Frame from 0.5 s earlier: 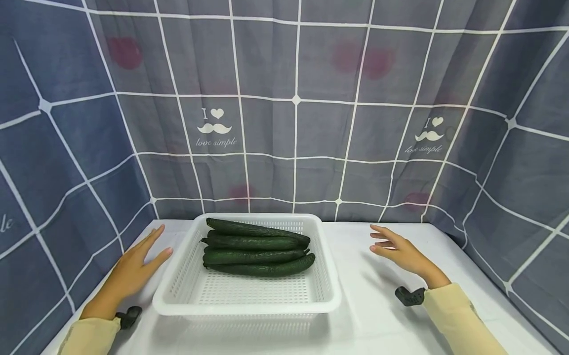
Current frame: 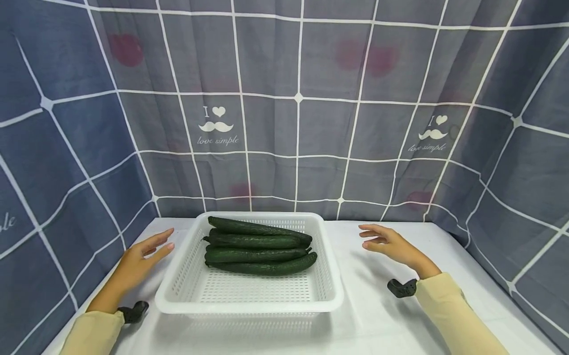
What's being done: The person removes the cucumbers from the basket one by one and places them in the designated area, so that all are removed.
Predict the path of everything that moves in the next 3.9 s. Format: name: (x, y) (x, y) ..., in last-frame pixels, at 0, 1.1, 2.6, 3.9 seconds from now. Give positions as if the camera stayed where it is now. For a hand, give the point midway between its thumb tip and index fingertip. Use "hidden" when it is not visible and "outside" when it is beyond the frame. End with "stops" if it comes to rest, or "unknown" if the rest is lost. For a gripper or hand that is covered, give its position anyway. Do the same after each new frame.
left hand: (168, 240) (178, 236) (184, 243) (184, 243)
right hand: (361, 238) (338, 225) (295, 211) (274, 224)

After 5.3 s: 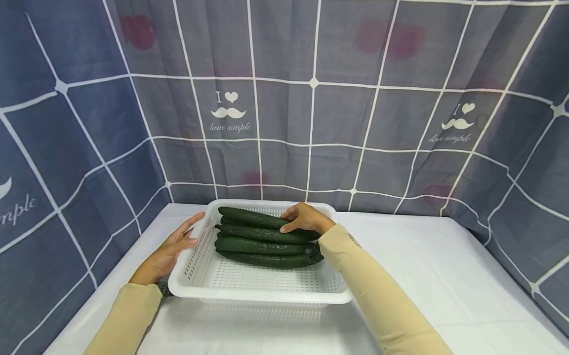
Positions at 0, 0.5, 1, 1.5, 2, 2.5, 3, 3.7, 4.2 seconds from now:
dark green cucumber: (268, 221) (265, 222) (264, 219) (262, 214) (269, 211) (282, 208) (298, 210) (318, 217) (327, 223)
right hand: (279, 225) (278, 225) (276, 221) (278, 216) (288, 212) (304, 209) (323, 212) (343, 221) (351, 227)

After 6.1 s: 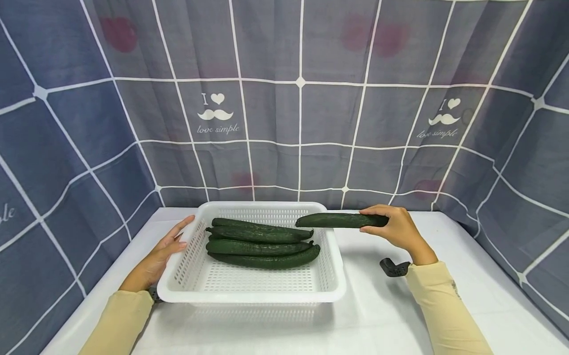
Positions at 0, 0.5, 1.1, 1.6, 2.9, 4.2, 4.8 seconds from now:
dark green cucumber: (342, 220) (352, 217) (366, 217) (376, 221) (369, 239) stops
right hand: (361, 223) (371, 220) (384, 218) (392, 224) (373, 242) (369, 236) (364, 229)

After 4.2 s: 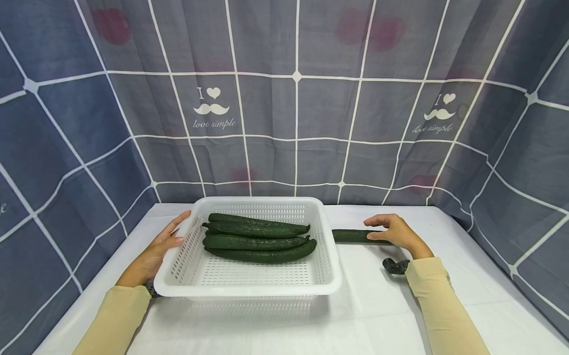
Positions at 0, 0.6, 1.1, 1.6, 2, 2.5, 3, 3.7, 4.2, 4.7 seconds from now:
right hand: (365, 231) (360, 224) (352, 220) (342, 224) (335, 226) (326, 215) (309, 205) (286, 206) (276, 208) (266, 211)

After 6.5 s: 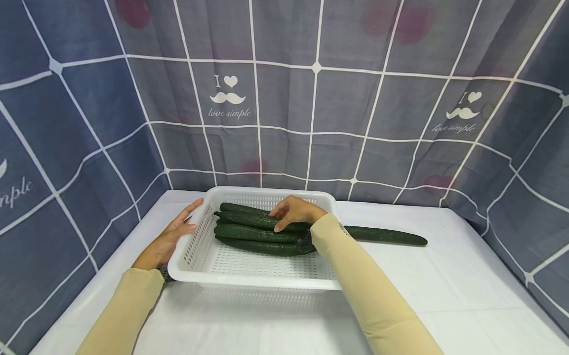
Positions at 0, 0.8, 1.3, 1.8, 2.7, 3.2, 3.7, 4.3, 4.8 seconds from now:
dark green cucumber: (261, 222) (262, 220) (263, 214) (262, 209) (264, 199) (271, 198) (287, 198) (310, 204) (325, 207)
right hand: (270, 225) (268, 222) (269, 215) (270, 210) (282, 201) (293, 199) (310, 202) (332, 207) (344, 211)

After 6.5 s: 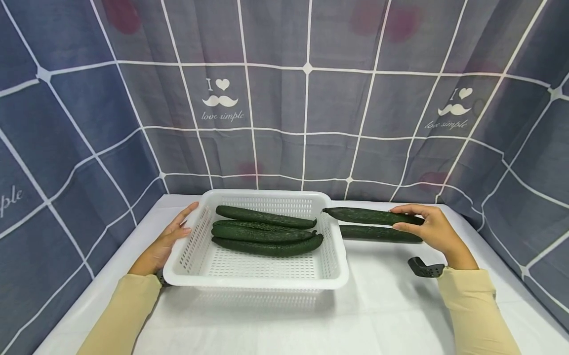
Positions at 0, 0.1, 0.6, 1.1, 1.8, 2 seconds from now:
dark green cucumber: (374, 217) (378, 216) (385, 219) (388, 221) (378, 232) (374, 233)
right hand: (393, 220) (396, 220) (404, 223) (407, 226) (398, 235) (394, 238)

